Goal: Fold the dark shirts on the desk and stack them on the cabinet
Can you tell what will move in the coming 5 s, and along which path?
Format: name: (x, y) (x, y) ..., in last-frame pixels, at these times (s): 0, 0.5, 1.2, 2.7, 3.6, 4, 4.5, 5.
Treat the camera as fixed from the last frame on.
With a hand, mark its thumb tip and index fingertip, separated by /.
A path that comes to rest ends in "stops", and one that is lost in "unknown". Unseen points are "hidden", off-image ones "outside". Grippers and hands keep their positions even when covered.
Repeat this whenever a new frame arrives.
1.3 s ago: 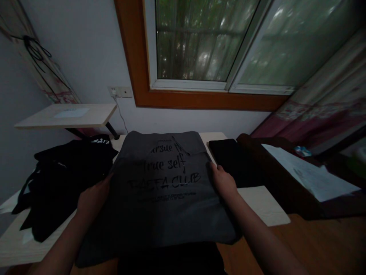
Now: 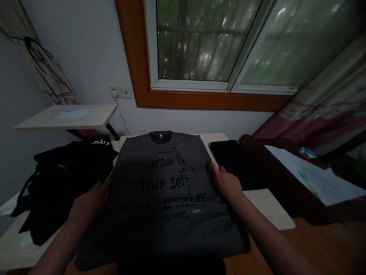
left hand: (108, 190)/(111, 179) (112, 186)/(114, 178) (117, 173)/(126, 165) (106, 198)/(106, 190) (104, 200)/(108, 184) (114, 180)/(118, 168) (142, 167)/(143, 159) (139, 174)/(143, 165)
right hand: (218, 174)/(211, 163) (215, 174)/(213, 163) (209, 166)/(203, 159) (221, 186)/(219, 174) (226, 188)/(217, 171) (215, 174)/(211, 162) (203, 163)/(202, 155) (201, 166)/(201, 157)

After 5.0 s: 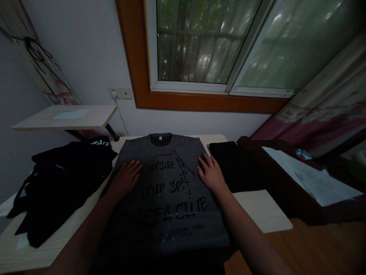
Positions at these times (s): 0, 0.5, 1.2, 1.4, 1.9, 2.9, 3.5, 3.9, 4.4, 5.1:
dark gray printed T-shirt: (163, 202) (164, 200) (164, 200) (164, 200) (164, 200) (163, 199) (155, 199) (154, 198) (151, 197) (147, 197)
left hand: (138, 175)/(142, 166) (139, 176)/(142, 167) (139, 176)/(143, 166) (138, 176)/(143, 166) (138, 176)/(142, 166) (138, 176)/(143, 167) (168, 153)/(160, 146) (177, 160)/(173, 152) (162, 148)/(159, 146) (144, 133)/(144, 128)
right hand: (200, 167)/(200, 158) (194, 170)/(190, 164) (197, 168)/(193, 165) (197, 168)/(193, 165) (197, 168)/(194, 166) (206, 159)/(207, 155) (174, 179)/(165, 171) (173, 185)/(165, 177) (177, 184)/(174, 171) (161, 183)/(158, 179)

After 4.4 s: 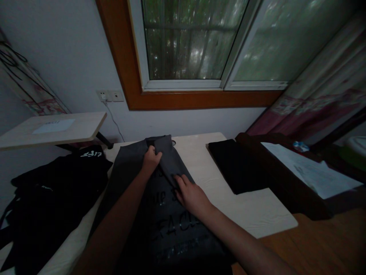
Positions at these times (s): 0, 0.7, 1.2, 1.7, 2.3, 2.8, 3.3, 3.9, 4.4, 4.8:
dark gray printed T-shirt: (153, 209) (148, 212) (144, 216) (141, 218) (139, 215) stops
left hand: (160, 153)/(156, 152) (139, 140)/(138, 134) (125, 154)/(125, 148) (120, 149)/(119, 142) (120, 150)/(118, 143) (122, 147)/(120, 143) (127, 153)/(132, 147) (132, 155)/(135, 147) (126, 153)/(127, 145) (120, 171)/(118, 161)
right hand: (179, 192)/(174, 178) (161, 197)/(158, 192) (127, 215)/(123, 202) (110, 213)/(106, 200) (113, 218)/(107, 211) (141, 180)/(138, 171) (143, 161)/(142, 156) (146, 147)/(149, 141) (159, 148)/(158, 144) (160, 171)/(158, 163)

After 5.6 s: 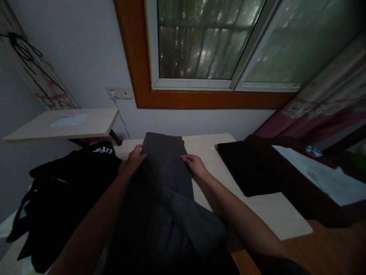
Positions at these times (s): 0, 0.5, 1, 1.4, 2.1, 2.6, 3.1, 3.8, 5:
dark gray printed T-shirt: (162, 204) (172, 199) (173, 199) (173, 195) (171, 194) (170, 194) (172, 197) (173, 196) (170, 195)
left hand: (146, 154)/(144, 145) (148, 151)/(148, 146) (149, 151)/(153, 149) (151, 148)/(154, 144) (145, 162)/(149, 160) (146, 177)/(146, 170) (145, 191)/(146, 178) (151, 223)/(164, 222) (142, 222)/(144, 198)
right hand: (181, 157)/(179, 157) (185, 155)/(182, 151) (190, 168)/(187, 166) (191, 161)/(187, 158) (193, 168)/(190, 169) (203, 179)/(198, 175) (208, 191)/(209, 192) (194, 205)/(191, 200) (186, 216)/(185, 213)

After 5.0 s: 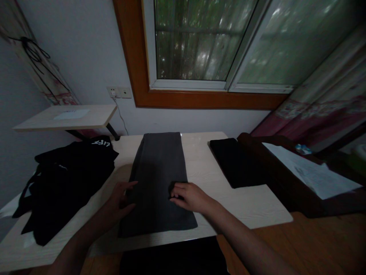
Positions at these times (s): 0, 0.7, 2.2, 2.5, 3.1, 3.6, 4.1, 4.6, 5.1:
left hand: (132, 204)/(135, 184) (144, 160)/(140, 153) (132, 204)/(139, 176) (121, 223)/(131, 213) (137, 168)/(138, 162) (141, 152)/(140, 147) (142, 155)/(140, 149) (136, 169)/(130, 159) (131, 183)/(133, 173)
right hand: (173, 201)/(172, 199) (135, 218)/(125, 217) (179, 220)/(176, 206) (188, 229)/(185, 209) (177, 174)/(177, 170) (178, 182)/(177, 175) (178, 191)/(179, 180) (180, 207)/(175, 188) (181, 222)/(173, 194)

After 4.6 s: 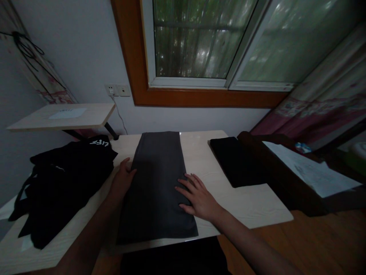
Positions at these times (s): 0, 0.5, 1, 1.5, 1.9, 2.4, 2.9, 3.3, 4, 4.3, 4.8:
dark gray printed T-shirt: (158, 185) (158, 185) (158, 186) (158, 185) (158, 185) (158, 185) (158, 185) (158, 185) (159, 177) stops
left hand: (136, 169)/(129, 159) (131, 184)/(133, 174) (160, 188)/(161, 176) (141, 197)/(143, 181) (142, 197)/(142, 182) (142, 197)/(141, 181) (142, 197)/(142, 181) (141, 196)/(142, 182) (145, 176)/(146, 166) stops
right hand: (181, 207)/(176, 189) (183, 223)/(174, 195) (185, 229)/(174, 198) (180, 215)/(174, 194) (147, 177)/(149, 163) (163, 155)/(168, 147) (169, 164)/(171, 154) (177, 168)/(178, 158) (177, 156)/(178, 148) (179, 159)/(179, 151) (186, 200)/(182, 191)

